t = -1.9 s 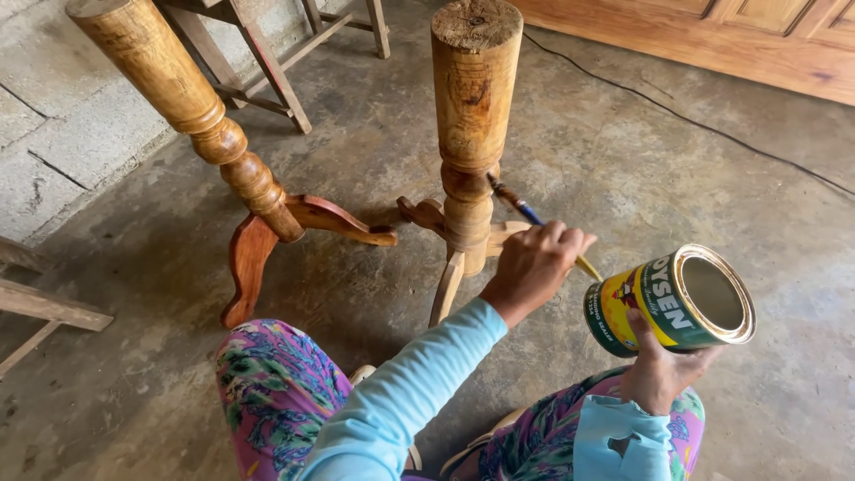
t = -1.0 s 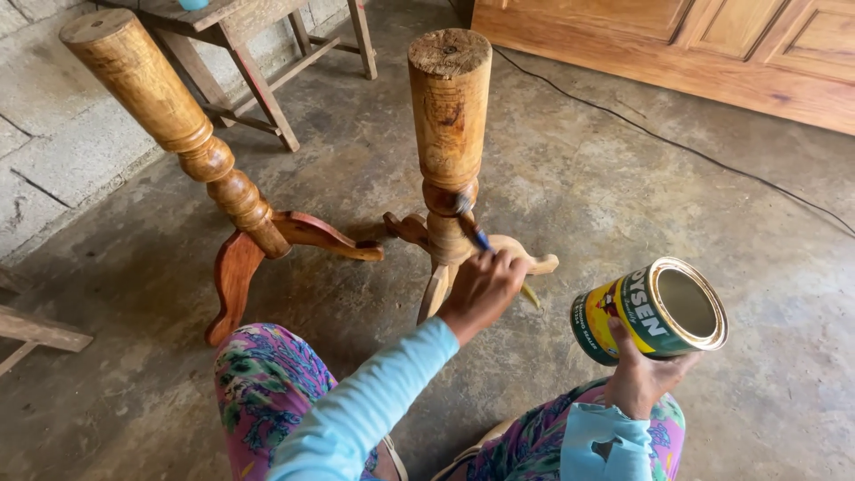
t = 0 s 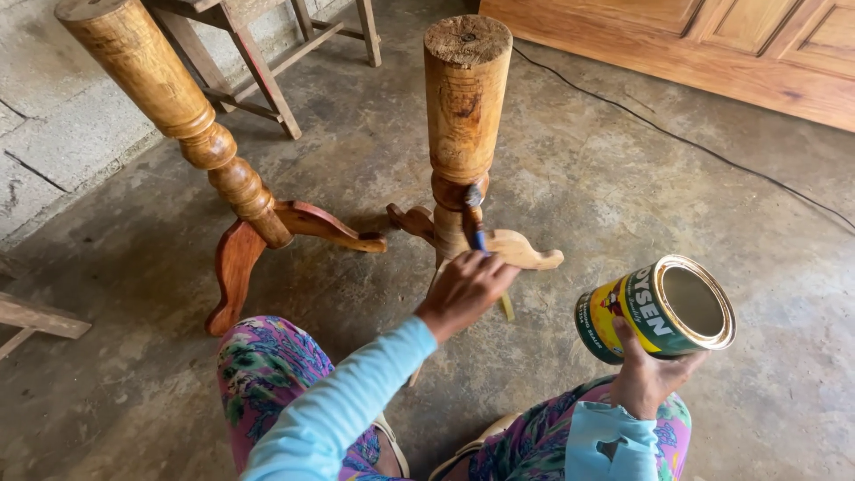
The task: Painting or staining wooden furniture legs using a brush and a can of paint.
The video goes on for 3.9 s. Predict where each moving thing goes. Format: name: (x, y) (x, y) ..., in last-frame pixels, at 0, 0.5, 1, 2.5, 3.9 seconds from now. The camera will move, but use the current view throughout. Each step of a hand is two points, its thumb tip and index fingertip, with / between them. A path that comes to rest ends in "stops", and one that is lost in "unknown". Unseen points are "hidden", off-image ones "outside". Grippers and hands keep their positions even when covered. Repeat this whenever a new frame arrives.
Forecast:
blue-handled paintbrush: (477, 237) (454, 251) (372, 229) (480, 258) (479, 242)
green and yellow paint can: (653, 310) (641, 311) (627, 299) (619, 291) (646, 295)
left hand: (507, 272)/(510, 265) (478, 297)/(456, 298) (351, 243)/(353, 240) (447, 260)/(457, 265) (494, 281)/(496, 271)
right hand: (621, 320)/(698, 309) (608, 321)/(684, 310) (596, 315)/(676, 299) (587, 303)/(665, 281) (611, 311)/(689, 294)

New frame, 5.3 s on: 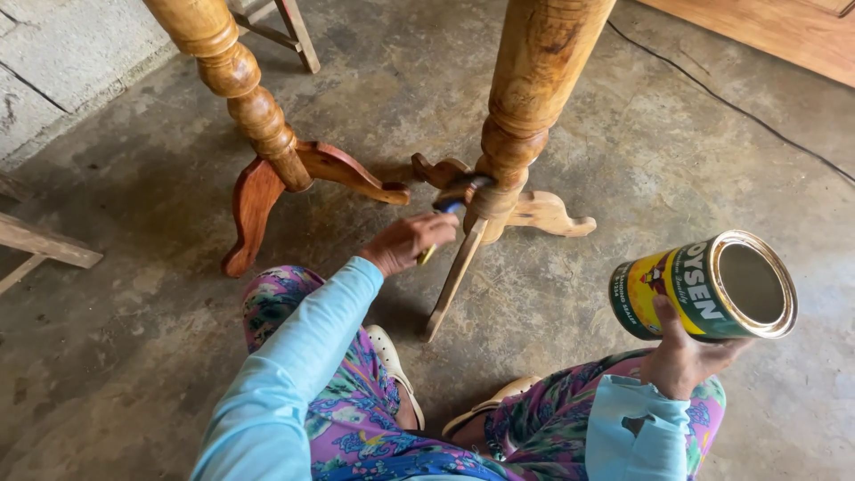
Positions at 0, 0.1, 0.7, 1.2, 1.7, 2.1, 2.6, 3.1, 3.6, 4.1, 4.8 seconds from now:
blue-handled paintbrush: (450, 206) (424, 187) (439, 199) (435, 166) (447, 192) (452, 198) (442, 193) (442, 195) (426, 198) (501, 257) (528, 232)
green and yellow paint can: (701, 289) (698, 289) (648, 281) (632, 275) (632, 274) (638, 276) (654, 283) (662, 283) (665, 286) (675, 296) (715, 312)
left hand: (445, 235)/(453, 232) (435, 216)/(442, 210) (418, 168)/(432, 182) (399, 154)/(417, 167) (402, 174)/(416, 188) (425, 192)/(442, 204) (411, 190)/(426, 198) (399, 191)/(414, 199) (392, 199)/(408, 207) (512, 280)/(515, 269) (539, 256)/(560, 258)
right hand: (659, 300)/(751, 293) (656, 302)/(750, 294) (611, 287)/(706, 272) (594, 285)/(686, 265) (595, 284)/(685, 265) (599, 287)/(691, 268) (612, 294)/(710, 278) (619, 299)/(711, 286) (620, 301)/(712, 289) (633, 308)/(720, 302) (672, 318)/(769, 317)

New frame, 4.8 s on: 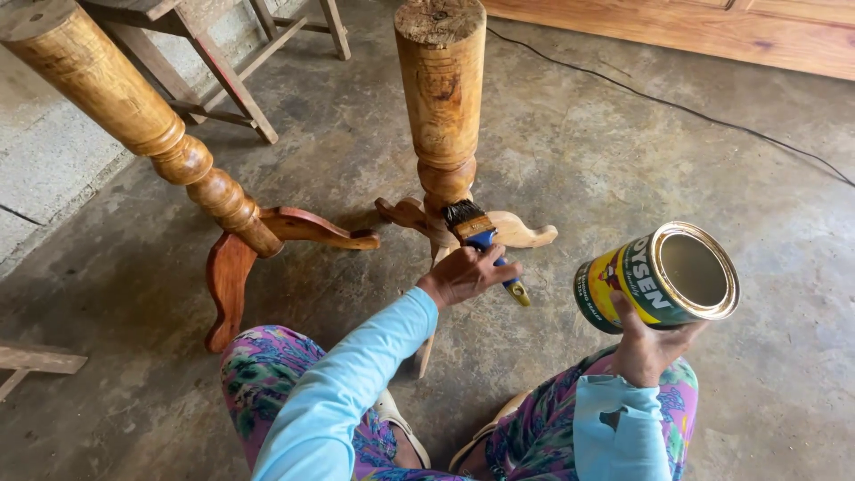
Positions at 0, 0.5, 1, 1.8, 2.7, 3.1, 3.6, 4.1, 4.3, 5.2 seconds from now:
blue-handled paintbrush: (482, 242) (489, 254) (441, 264) (437, 278) (417, 310) (396, 272) (446, 281) (432, 248) (423, 247) (436, 260)
green and yellow paint can: (655, 279) (657, 278) (656, 282) (656, 280) (636, 275) (635, 275) (643, 274) (633, 271) (635, 272) (639, 275)
left hand: (497, 262)/(516, 260) (507, 280)/(517, 280) (467, 281)/(476, 277) (451, 304)/(471, 280) (418, 349)/(431, 322) (382, 314)/(390, 293) (446, 297)/(446, 297) (435, 252)/(449, 263) (428, 251)/(443, 261) (437, 266)/(451, 276)
right hand: (618, 293)/(702, 274) (622, 293)/(702, 274) (620, 296)/(700, 277) (620, 296)/(699, 276) (602, 290)/(680, 269) stops

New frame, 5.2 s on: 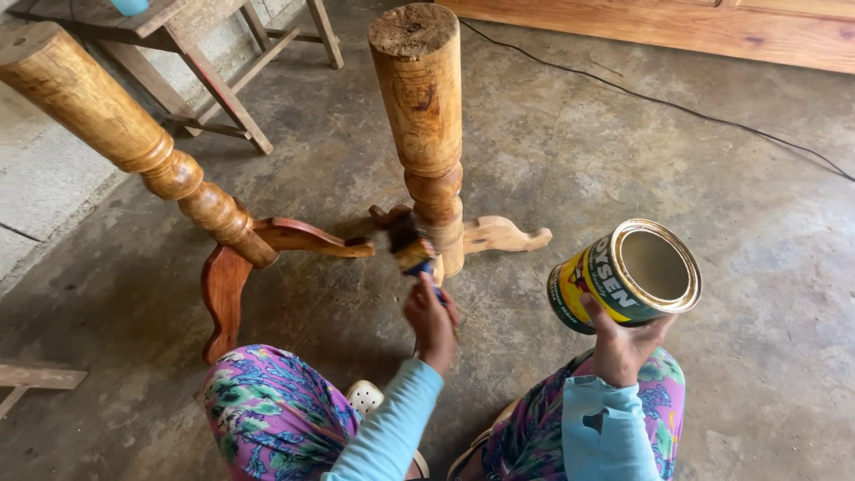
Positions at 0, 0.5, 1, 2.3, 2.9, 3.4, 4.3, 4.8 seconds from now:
blue-handled paintbrush: (423, 267) (397, 265) (433, 252) (464, 277) (436, 272) (404, 255) (365, 224) (375, 237)
green and yellow paint can: (623, 277) (629, 277) (631, 280) (622, 278) (616, 275) (625, 275) (615, 274) (604, 277)
left hand: (424, 273)/(440, 282) (402, 266)/(419, 274) (429, 256)/(443, 268) (465, 283)/(465, 302) (438, 281)/(438, 299) (404, 263)/(412, 274) (370, 232)/(371, 248) (372, 246)/(368, 261)
right hand: (586, 294)/(662, 270) (592, 296)/(669, 273) (594, 297)/(672, 275) (589, 296)/(665, 270) (580, 296)/(655, 269) (590, 294)/(665, 270) (580, 295)/(655, 269) (571, 296)/(645, 268)

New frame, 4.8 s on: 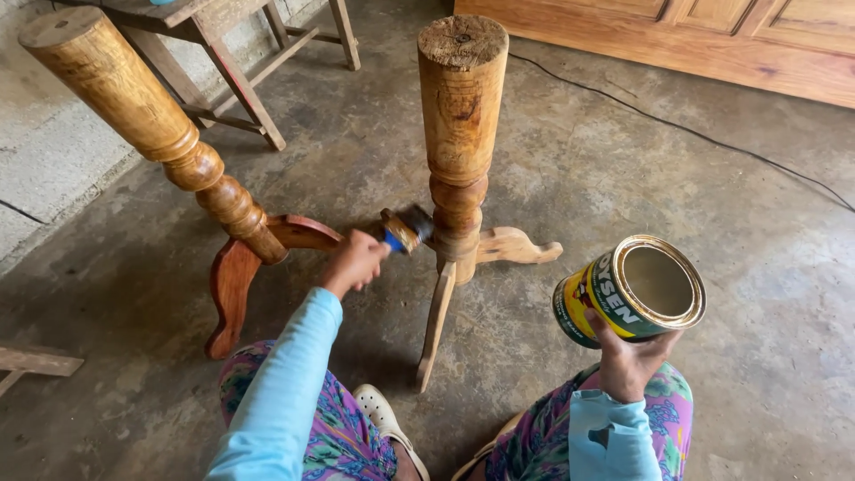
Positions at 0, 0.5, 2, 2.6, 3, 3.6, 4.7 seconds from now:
blue-handled paintbrush: (393, 240) (391, 245) (407, 272) (496, 278) (476, 274) (462, 278) (470, 282)
left hand: (389, 250)/(384, 264) (389, 257)/(391, 270) (418, 279)/(428, 292) (505, 289)/(506, 302) (495, 270)/(501, 284) (472, 275)/(483, 285) (475, 282)/(485, 296)

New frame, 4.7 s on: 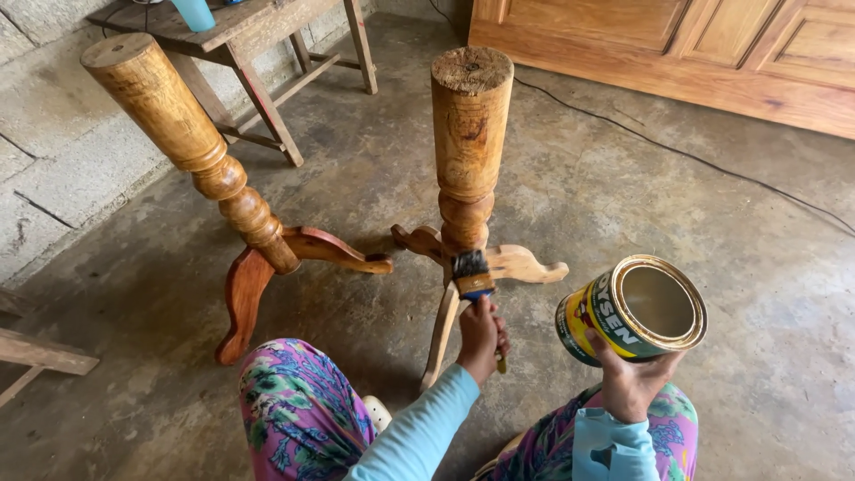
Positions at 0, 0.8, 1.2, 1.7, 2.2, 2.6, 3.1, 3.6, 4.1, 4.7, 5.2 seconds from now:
blue-handled paintbrush: (478, 295) (402, 272) (401, 251) (459, 293) (429, 270) (440, 273) (445, 282) (453, 295) (447, 286) (468, 303) (440, 289)
green and yellow paint can: (631, 311) (621, 305) (616, 304) (609, 302) (604, 302) (601, 299) (612, 304) (610, 310) (610, 313) (612, 313) (604, 315)
left hand: (483, 296)/(492, 310) (410, 271)/(416, 289) (399, 245)/(405, 258) (452, 291)/(450, 312) (426, 269)/(426, 287) (436, 271)/(440, 290) (445, 280)/(447, 299) (450, 291)/(455, 309) (444, 285)/(449, 303) (460, 301)/(459, 318) (437, 287)/(443, 304)
right hand: (593, 330)/(670, 305) (587, 329)/(662, 301) (585, 325)/(653, 299) (575, 326)/(647, 296) (572, 323)/(643, 297) (567, 321)/(637, 294) (576, 327)/(648, 303) (573, 332)/(648, 307) (570, 333)/(646, 305) (571, 335)/(650, 306) (567, 337)/(643, 306)

